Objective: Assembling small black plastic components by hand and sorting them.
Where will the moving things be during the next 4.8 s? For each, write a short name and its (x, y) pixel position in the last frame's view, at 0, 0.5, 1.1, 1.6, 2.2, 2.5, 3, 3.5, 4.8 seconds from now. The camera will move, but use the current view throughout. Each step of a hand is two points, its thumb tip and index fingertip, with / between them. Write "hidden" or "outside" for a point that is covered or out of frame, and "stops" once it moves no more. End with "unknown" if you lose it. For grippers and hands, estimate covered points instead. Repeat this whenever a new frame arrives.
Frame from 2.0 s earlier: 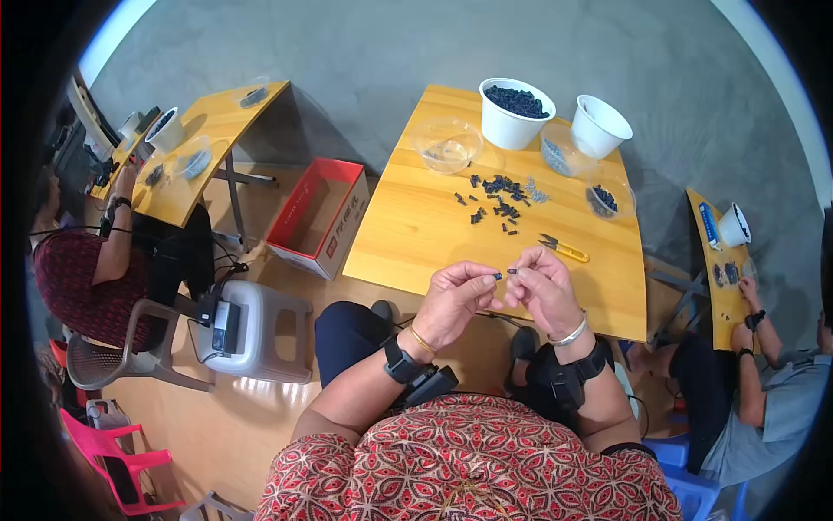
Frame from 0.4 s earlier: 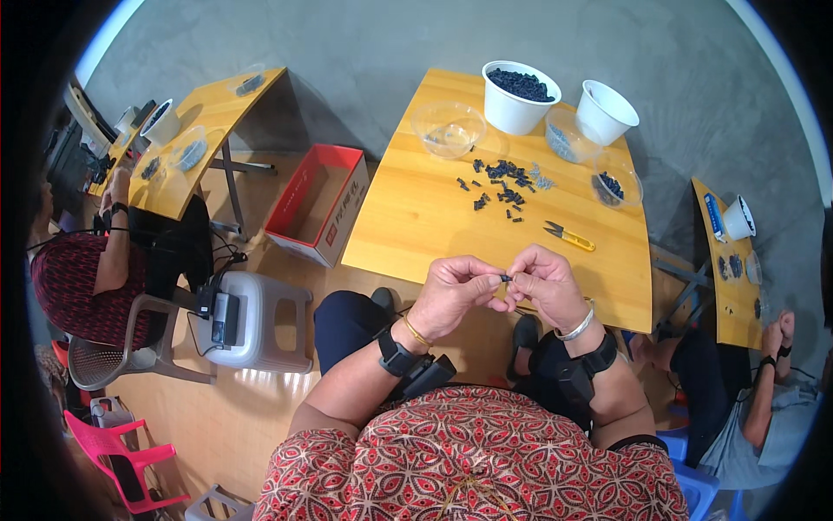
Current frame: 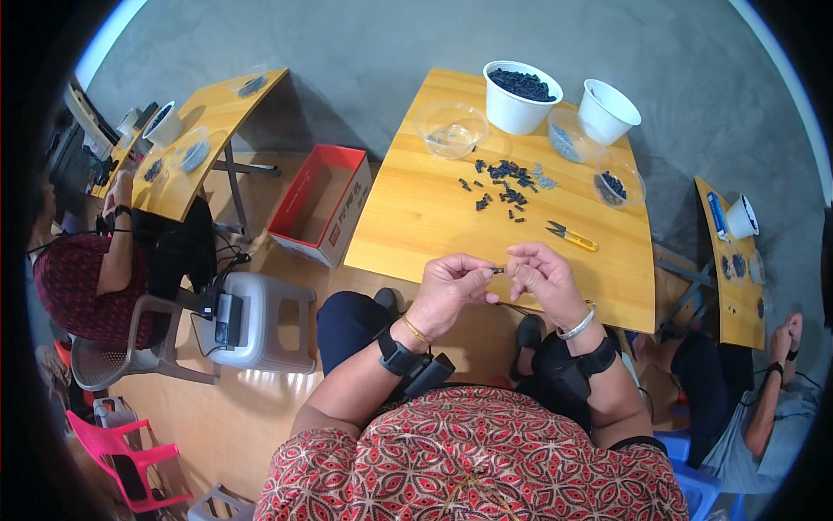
small black plastic housing: (497, 270) (496, 265) (508, 269) hidden hidden hidden (499, 240) (525, 251) hidden
left hand: (484, 275)/(490, 272) (492, 272)/(498, 265) (502, 276)/(501, 272) (502, 281)/(497, 281) (500, 284)/(497, 286) (498, 283)/(496, 285) (500, 248)/(499, 256) (514, 262)/(517, 257) (492, 255)/(498, 249)
right hand: (513, 272)/(510, 266) (504, 280)/(505, 275) (518, 272)/(515, 270) (508, 239)/(501, 237) (504, 247)/(503, 252) (501, 244)/(500, 250) (511, 261)/(512, 248) (541, 254)/(535, 247) (532, 187)/(532, 187)

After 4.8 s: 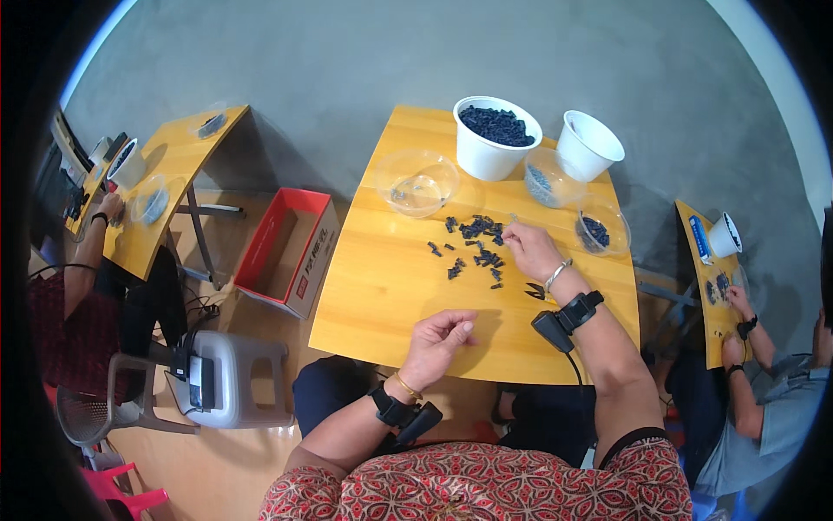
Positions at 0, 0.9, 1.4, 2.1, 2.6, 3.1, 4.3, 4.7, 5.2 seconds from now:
right hand: (508, 242)/(507, 242) (501, 237)/(497, 234) (498, 249)/(499, 246) (483, 331)/(478, 325) (533, 247)/(531, 244) (532, 254)/(532, 253) (499, 313)/(495, 306) (489, 316)/(489, 312) (485, 321)/(485, 317)

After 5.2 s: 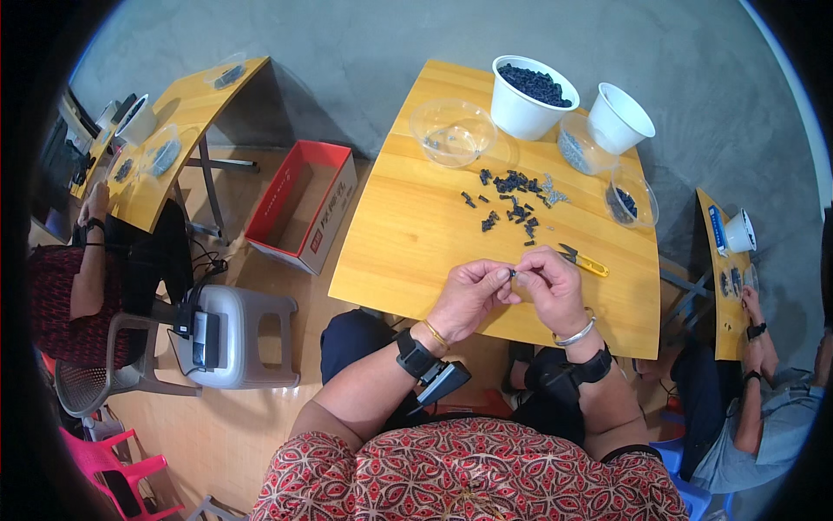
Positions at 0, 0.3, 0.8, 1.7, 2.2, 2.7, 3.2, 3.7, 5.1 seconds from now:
small black plastic housing: (512, 274) (506, 271) (496, 267) (514, 276) (514, 279) (514, 283) (504, 267) (502, 264) (508, 284)
small black plastic cap: hidden hidden hidden hidden hidden hidden hidden (521, 267) (512, 284)
left hand: (500, 274)/(513, 273) (502, 273)/(513, 268) (499, 270)/(509, 262) (507, 285)/(513, 278) (510, 287)/(511, 282) (508, 290)/(509, 287) (498, 275)/(503, 268) (493, 273)/(498, 263) (501, 283)/(505, 281)
right hand: (520, 277)/(522, 273) (515, 284)/(516, 280) (527, 280)/(529, 277) (522, 276)/(524, 274) (521, 282)/(523, 280) (522, 297)/(522, 269) (535, 249)/(535, 243) (524, 273)/(527, 269) (518, 289)/(519, 287)

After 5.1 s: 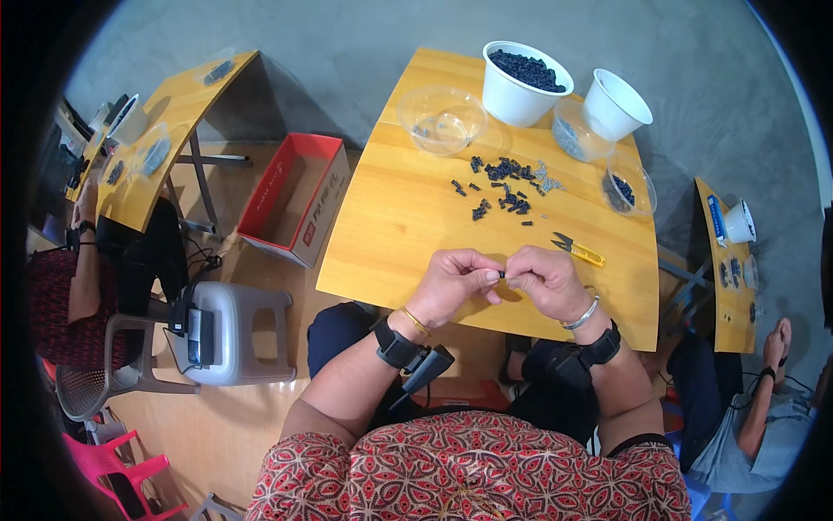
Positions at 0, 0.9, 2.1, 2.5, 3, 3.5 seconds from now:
small black plastic housing: (501, 275) (504, 273) hidden hidden (506, 256) (527, 268)
left hand: (493, 274)/(498, 272) (507, 282)/(509, 278) (498, 298)/(497, 302) (496, 296)/(498, 299) (508, 262)/(509, 266) (510, 269)/(514, 273)
right hand: (511, 280)/(512, 278) (512, 289)/(514, 285) (505, 253)/(502, 259) (500, 249)/(499, 255) (514, 286)/(516, 265) (541, 274)/(540, 260)

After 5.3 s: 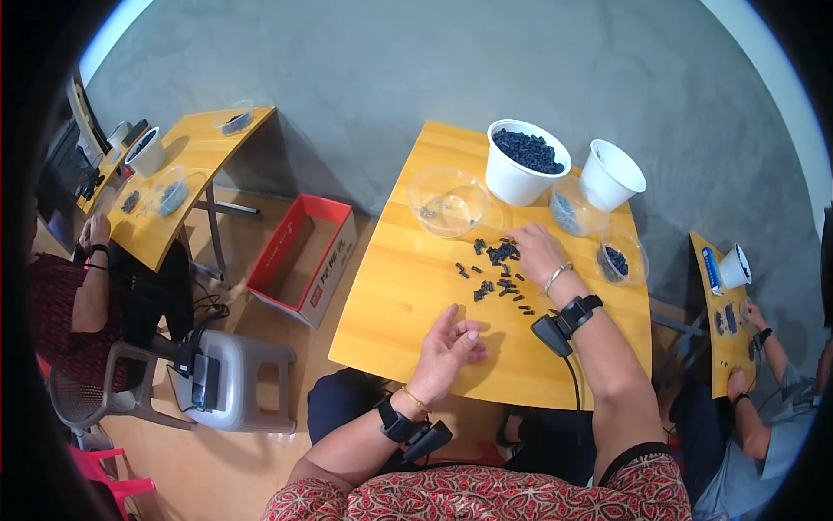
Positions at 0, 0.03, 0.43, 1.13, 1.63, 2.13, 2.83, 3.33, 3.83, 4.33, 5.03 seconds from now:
left hand: (472, 336)/(453, 309) (471, 336)/(453, 310) (470, 332)/(458, 306) (471, 333)/(464, 309) (475, 338)/(476, 318) (474, 339)/(478, 320) (476, 339)/(480, 321) (477, 338)/(482, 322) (478, 336)/(482, 321) (479, 336)/(484, 321) (494, 348)/(499, 342)
right hand: (521, 249)/(509, 243) (522, 248)/(508, 241) (527, 267)/(515, 263) (532, 293)/(534, 291) (509, 259)/(509, 257) (521, 261)/(521, 259) (512, 259)/(513, 259) (493, 260)/(501, 261) (502, 261)/(506, 263) (497, 266)/(502, 265) (517, 347)/(515, 344)

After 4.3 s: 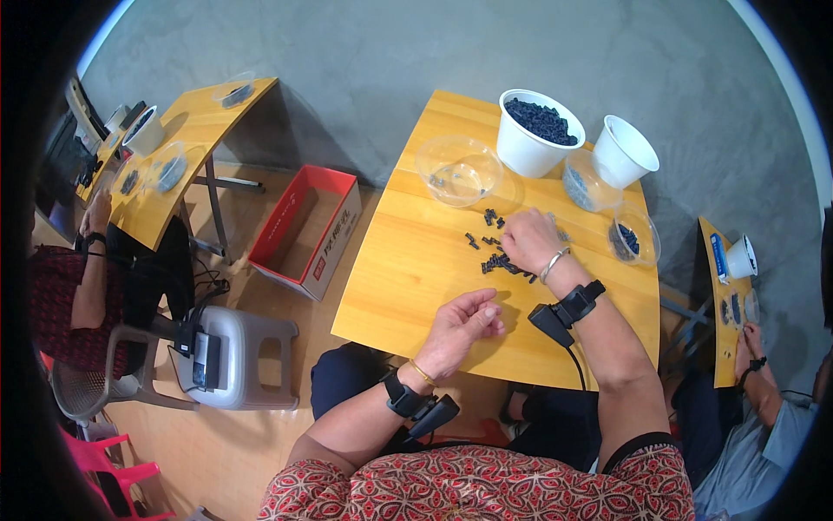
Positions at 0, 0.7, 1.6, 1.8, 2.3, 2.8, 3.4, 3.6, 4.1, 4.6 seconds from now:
small black plastic housing: hidden (515, 320) (505, 313) (505, 310) (506, 310) (503, 308) (503, 310) (500, 306) (504, 312) (507, 317)
tiny grey metal insert: hidden hidden (550, 284) (535, 291) (521, 302) (512, 308) (521, 308) (513, 310) (514, 309) (512, 316)
left hand: (489, 311)/(494, 295) (504, 325)/(510, 318) (494, 312)/(506, 306) (494, 310)/(507, 304) (493, 310)/(504, 304) (498, 316)/(507, 306) (500, 317)/(504, 305) (500, 317)/(505, 306) (502, 321)/(507, 310) (502, 323)/(508, 317)
right hand: (509, 238)/(514, 238) (528, 324)/(527, 320) (549, 287)/(549, 284) (539, 295)/(538, 289) (525, 308)/(525, 301) (520, 312)/(519, 304) (523, 309)/(524, 306) (521, 313)/(522, 311) (524, 310)/(524, 309) (520, 319)/(520, 316)

